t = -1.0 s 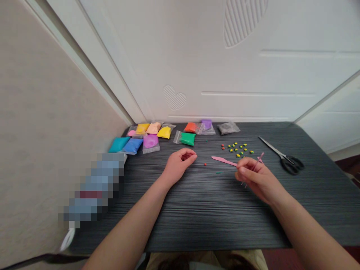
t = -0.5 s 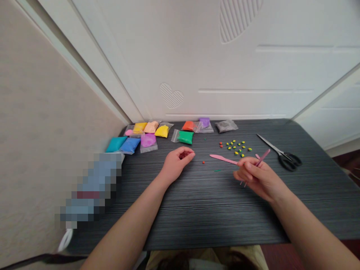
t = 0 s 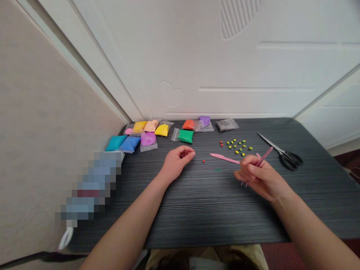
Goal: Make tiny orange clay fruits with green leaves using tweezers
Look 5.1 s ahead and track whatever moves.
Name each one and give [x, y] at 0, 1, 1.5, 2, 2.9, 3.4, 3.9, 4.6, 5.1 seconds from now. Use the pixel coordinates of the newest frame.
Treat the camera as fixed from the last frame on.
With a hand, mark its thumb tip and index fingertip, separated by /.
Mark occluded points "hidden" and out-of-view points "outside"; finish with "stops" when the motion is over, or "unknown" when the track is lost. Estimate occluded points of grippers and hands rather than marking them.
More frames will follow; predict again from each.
pink plastic tweezers: [259, 164] [259, 165] [239, 171] [238, 167] [239, 162] [235, 177] [229, 179] [234, 197] [241, 180]
right hand: [247, 167]/[244, 165] [246, 167]/[242, 165] [229, 173]/[225, 175] [227, 169]/[223, 174] [229, 162]/[228, 165] [223, 179]/[220, 177] [219, 182]/[216, 177] [224, 196]/[214, 193] [227, 182]/[225, 179]

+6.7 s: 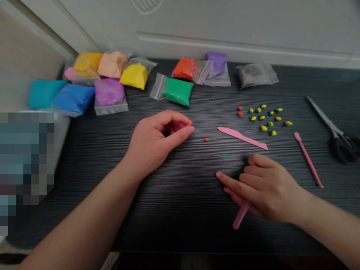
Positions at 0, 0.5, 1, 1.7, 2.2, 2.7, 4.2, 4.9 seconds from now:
pink plastic tweezers: [249, 201] [249, 192] [251, 194] [250, 194] [250, 202] [253, 193] [257, 196] [254, 189]
right hand: [234, 192]/[217, 176] [234, 185]/[222, 166] [235, 185]/[224, 162] [235, 186]/[223, 169] [235, 191]/[219, 177] [236, 184]/[224, 165] [234, 199]/[225, 163] [232, 197]/[222, 165]

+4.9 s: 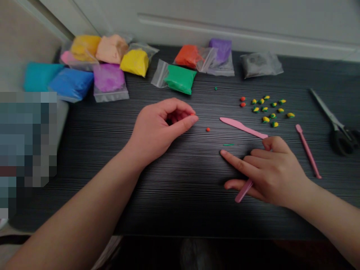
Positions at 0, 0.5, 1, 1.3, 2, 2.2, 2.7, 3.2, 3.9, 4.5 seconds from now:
pink plastic tweezers: [254, 178] [260, 177] [260, 170] [256, 158] [261, 153] stops
pink plastic clay knife: [245, 128] [245, 128] [245, 128] [245, 128] [245, 128] [245, 128] [245, 128] [242, 125] [244, 184] [235, 177]
right hand: [232, 186]/[223, 155] [238, 181]/[234, 147] [246, 177]/[236, 156] [261, 167]/[247, 153] [246, 170]/[235, 160] [238, 165]/[228, 152] [231, 185]/[223, 156] [244, 128]/[244, 130] [237, 180]/[236, 175] [229, 173]/[229, 168]

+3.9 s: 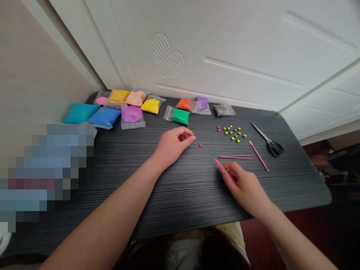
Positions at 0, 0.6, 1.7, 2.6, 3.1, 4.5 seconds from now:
pink plastic clay knife: [227, 176] [221, 174] [218, 173] [224, 176] [225, 169] [355, 205]
right hand: [223, 173]/[222, 173] [218, 171]/[217, 169] [215, 172]/[216, 172] [221, 176]/[219, 169] [223, 166]/[219, 167] [317, 194]/[343, 183]

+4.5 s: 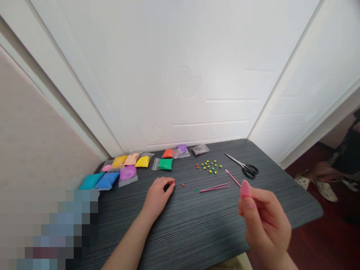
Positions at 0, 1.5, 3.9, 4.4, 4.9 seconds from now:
pink plastic tweezers: [214, 187] [214, 187] hidden [210, 166] [204, 171]
pink plastic clay knife: [249, 206] [210, 184] [199, 206] stops
left hand: [174, 185]/[175, 183] [178, 186]/[179, 186] [177, 187]/[177, 186] [177, 187]/[177, 187] [199, 218]/[204, 219]
right hand: [241, 205]/[239, 193] [208, 185]/[206, 186] unknown

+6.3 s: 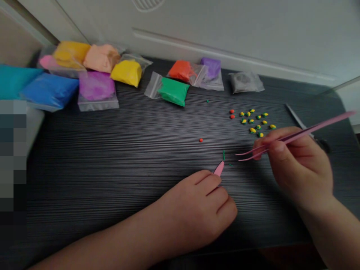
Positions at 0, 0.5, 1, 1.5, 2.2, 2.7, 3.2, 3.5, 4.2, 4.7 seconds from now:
pink plastic tweezers: [294, 137] [275, 150] [267, 142] [272, 137] [271, 137] [276, 138] [274, 137] [272, 136] [276, 136] [269, 135]
tiny orange clay fruit: hidden hidden hidden [222, 188] [206, 158] [193, 140] [192, 142] [190, 139] [194, 145] [190, 148]
left hand: [227, 211]/[228, 206] [226, 212]/[228, 208] [226, 208]/[228, 207] [228, 198]/[221, 191] [206, 164]/[211, 158] [192, 144]/[195, 140] [195, 146]/[195, 142] [193, 145]/[197, 139] [197, 150]/[196, 146] [198, 152]/[190, 149]
right hand: [269, 145]/[265, 140] [249, 161]/[244, 158] [246, 155]/[244, 153] [258, 144]/[252, 144] [258, 143]/[251, 143] [259, 141]/[251, 143] stops

